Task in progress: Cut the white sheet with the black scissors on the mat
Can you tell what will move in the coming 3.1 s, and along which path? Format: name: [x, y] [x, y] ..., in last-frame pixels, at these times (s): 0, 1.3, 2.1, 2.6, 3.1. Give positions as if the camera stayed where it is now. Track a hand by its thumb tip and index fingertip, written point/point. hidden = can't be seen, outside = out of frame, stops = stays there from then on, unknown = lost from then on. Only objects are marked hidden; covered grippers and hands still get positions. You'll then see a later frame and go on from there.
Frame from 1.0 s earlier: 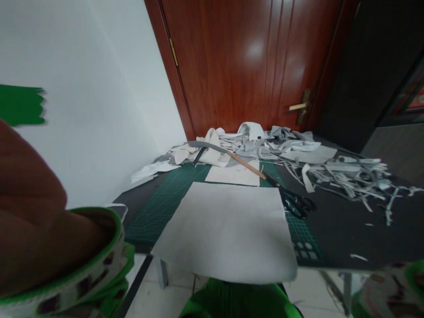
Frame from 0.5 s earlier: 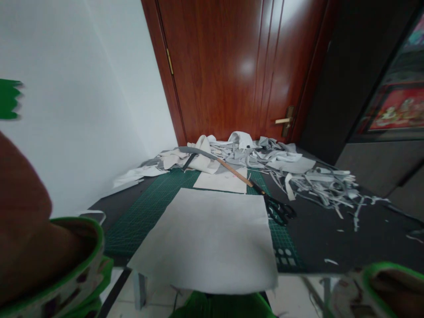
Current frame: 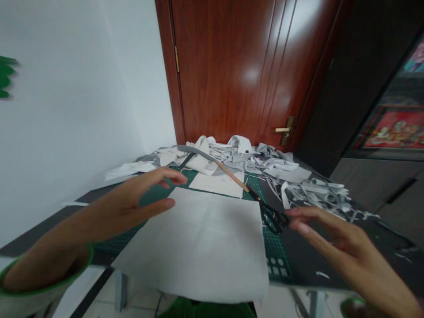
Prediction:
white sheet: [205, 240] [203, 240] [203, 223] [202, 212] [202, 209]
left hand: [171, 198]/[175, 181] [179, 197]/[175, 196] unknown
right hand: [302, 235]/[296, 221] [273, 218]/[279, 221] [277, 224]/[283, 224] [277, 224]/[281, 226] [285, 226]/[288, 232]

